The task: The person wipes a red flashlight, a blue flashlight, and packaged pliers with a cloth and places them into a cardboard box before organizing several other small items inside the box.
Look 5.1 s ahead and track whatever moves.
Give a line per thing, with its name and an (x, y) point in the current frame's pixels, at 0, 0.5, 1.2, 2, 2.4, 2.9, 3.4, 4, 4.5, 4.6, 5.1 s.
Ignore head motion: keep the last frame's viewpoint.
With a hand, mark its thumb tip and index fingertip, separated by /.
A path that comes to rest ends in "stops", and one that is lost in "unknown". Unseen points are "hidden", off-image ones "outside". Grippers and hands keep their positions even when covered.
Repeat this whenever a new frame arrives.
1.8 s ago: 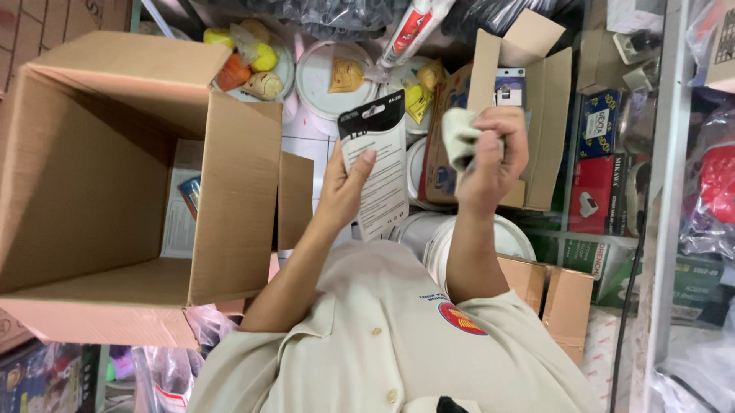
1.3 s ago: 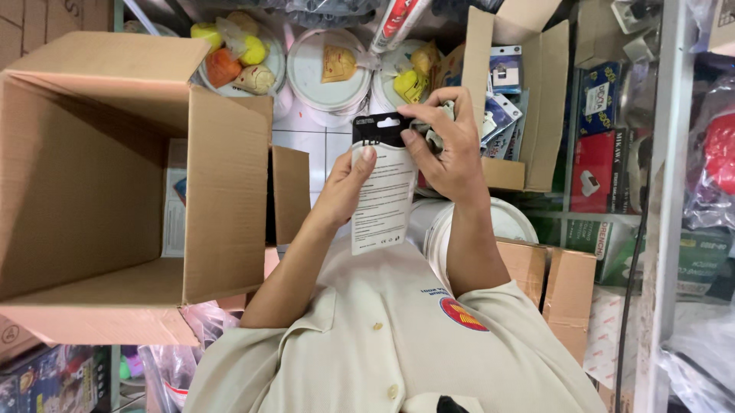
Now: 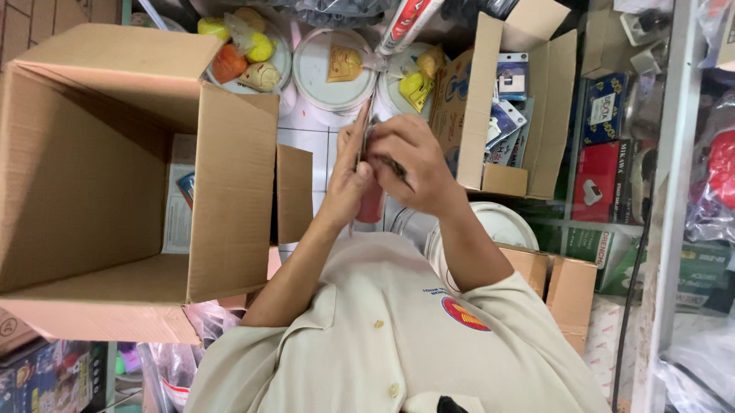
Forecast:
red LED flashlight in blister pack: (367, 174) (379, 173) (446, 126) outside hidden hidden hidden hidden hidden hidden hidden
pale green wiping cloth: (388, 161) (434, 153) (469, 151) (730, 28) outside outside outside outside outside outside outside
left hand: (366, 167)/(361, 109) (338, 140)/(387, 137) (416, 136)/(403, 82) (653, 1)/outside outside unknown
right hand: (382, 158)/(382, 150) (422, 160)/(427, 120) (436, 184)/(452, 104) outside outside unknown

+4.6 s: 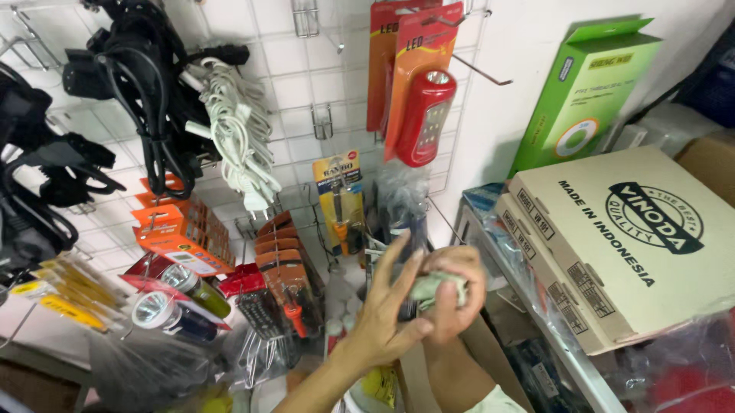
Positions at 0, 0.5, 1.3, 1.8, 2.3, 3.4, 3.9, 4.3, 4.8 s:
pale green wiping cloth: (439, 289) outside outside outside outside outside outside outside outside
left hand: (432, 324)/(418, 251) outside/(312, 384) outside outside outside outside outside unknown
right hand: (450, 288)/(442, 266) (337, 405)/(311, 359) outside outside outside outside outside outside outside

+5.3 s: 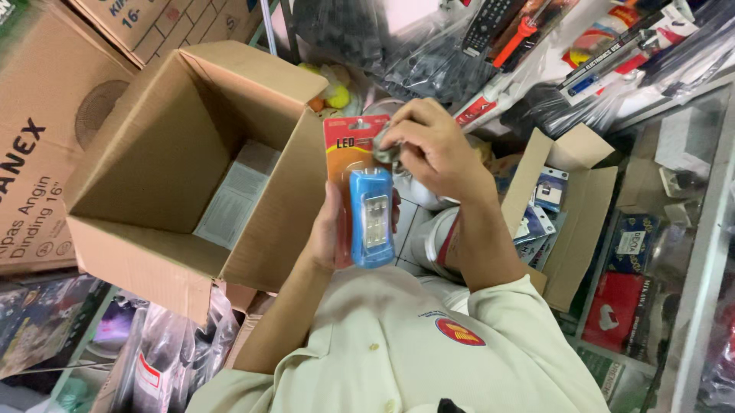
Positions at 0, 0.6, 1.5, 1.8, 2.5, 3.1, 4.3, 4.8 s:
blue LED flashlight in blister pack: (363, 195) (356, 171) (359, 145) (348, 139) (309, 124) (320, 128) (364, 152) (377, 187)
pale green wiping cloth: (388, 147) (414, 111) (359, 141) (353, 159) (397, 168) (392, 209) (381, 233) (382, 119)
left hand: (327, 181)/(384, 176) (306, 152)/(374, 149) (331, 139)/(379, 135) (312, 127)/(353, 128) (253, 104)/(306, 80) (283, 116)/(307, 92) (345, 136)/(351, 125) (360, 149)/(377, 148)
right hand: (405, 147)/(386, 145) (425, 115)/(425, 91) (363, 169)/(358, 131) (349, 197)/(331, 165) (402, 177)/(395, 156) (377, 203)/(392, 171) (382, 208)/(382, 182) (377, 156)/(386, 121)

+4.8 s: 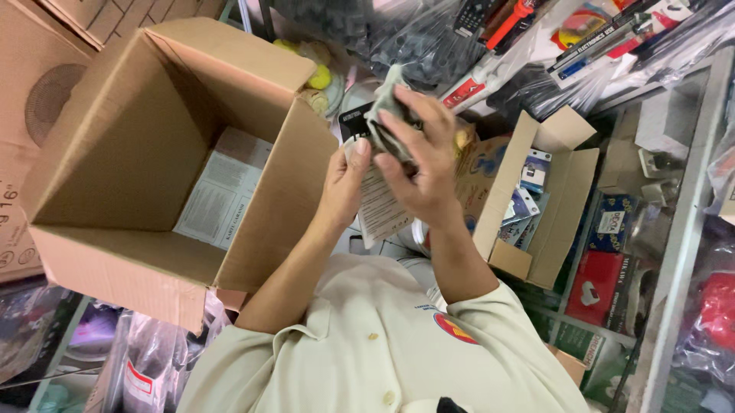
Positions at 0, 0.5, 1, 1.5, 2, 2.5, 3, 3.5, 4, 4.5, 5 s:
blue LED flashlight in blister pack: (373, 178) (356, 152) (367, 176) (339, 146) (347, 147) (370, 190) (377, 190) (382, 154) (367, 173) (377, 178) (377, 182)
pale green wiping cloth: (390, 115) (366, 152) (347, 118) (404, 185) (422, 183) (375, 130) (406, 99) (407, 177) (416, 179) (388, 165) (423, 138)
left hand: (363, 145)/(379, 142) (326, 130)/(355, 127) (317, 133)/(361, 129) (299, 120)/(338, 115) (333, 124)/(351, 124) (372, 166)/(378, 147) (379, 171)/(383, 152) (380, 166)/(365, 118) (339, 155)/(389, 147) (353, 165)/(383, 159) (343, 160)/(386, 147)
right hand: (386, 155)/(396, 117) (364, 166)/(358, 147) (350, 144)/(345, 123) (391, 188)/(387, 172) (416, 183)/(415, 167) (368, 127)/(361, 112) (397, 95)/(402, 83) (386, 189)/(397, 147) (396, 182)/(410, 167) (387, 184)/(380, 167) (434, 156)/(425, 138)

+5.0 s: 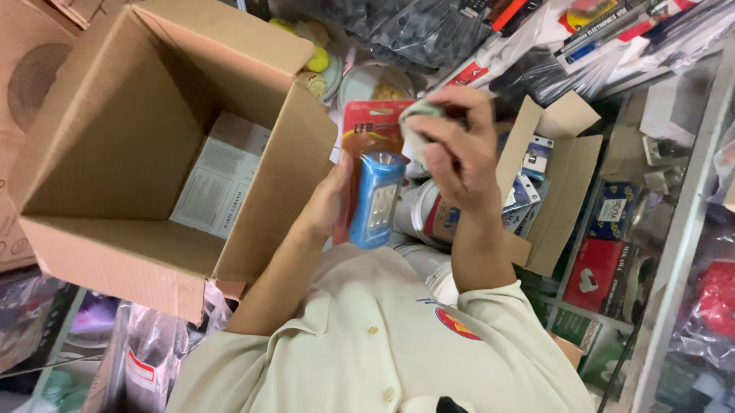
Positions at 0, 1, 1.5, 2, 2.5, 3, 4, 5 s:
blue LED flashlight in blister pack: (372, 174) (372, 175) (372, 161) (357, 147) (400, 179) (484, 143) outside outside
pale green wiping cloth: (420, 128) (398, 142) (385, 159) (415, 221) (429, 221) (487, 193) outside outside
left hand: (335, 153)/(381, 136) (338, 150)/(383, 145) (358, 153)/(375, 130) (324, 132)/(359, 117) (370, 163)/(410, 148) (439, 212)/(424, 149) outside outside
right hand: (431, 148)/(422, 128) (406, 152)/(398, 140) (382, 169)/(376, 144) (396, 220)/(391, 213) (402, 245)/(423, 172) (460, 207)/(501, 142) outside outside

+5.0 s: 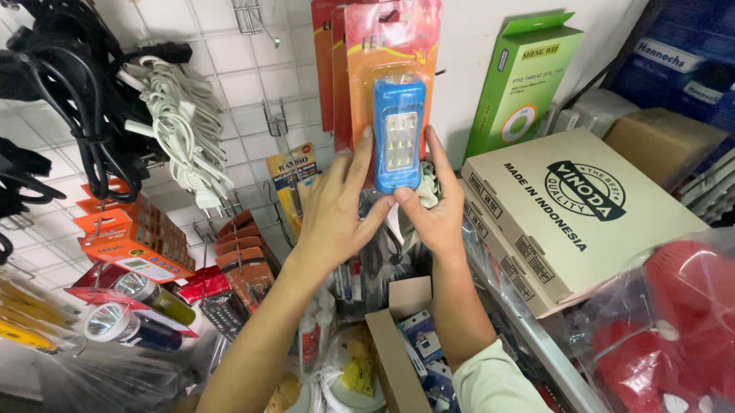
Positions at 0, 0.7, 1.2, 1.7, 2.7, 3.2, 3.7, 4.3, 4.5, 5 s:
blue LED flashlight in blister pack: (394, 101) (387, 99) (403, 104) (403, 122) hidden hidden hidden hidden hidden hidden
pale green wiping cloth: (426, 187) (423, 177) (430, 191) (404, 310) outside outside outside outside outside outside
left hand: (394, 202)/(363, 131) (393, 192)/(360, 123) (401, 193)/(376, 134) (420, 331)/(390, 273) outside outside outside outside outside outside
right hand: (398, 191)/(430, 132) (397, 178)/(424, 125) (408, 178)/(433, 129) (442, 338)/(400, 294) outside outside outside outside outside outside

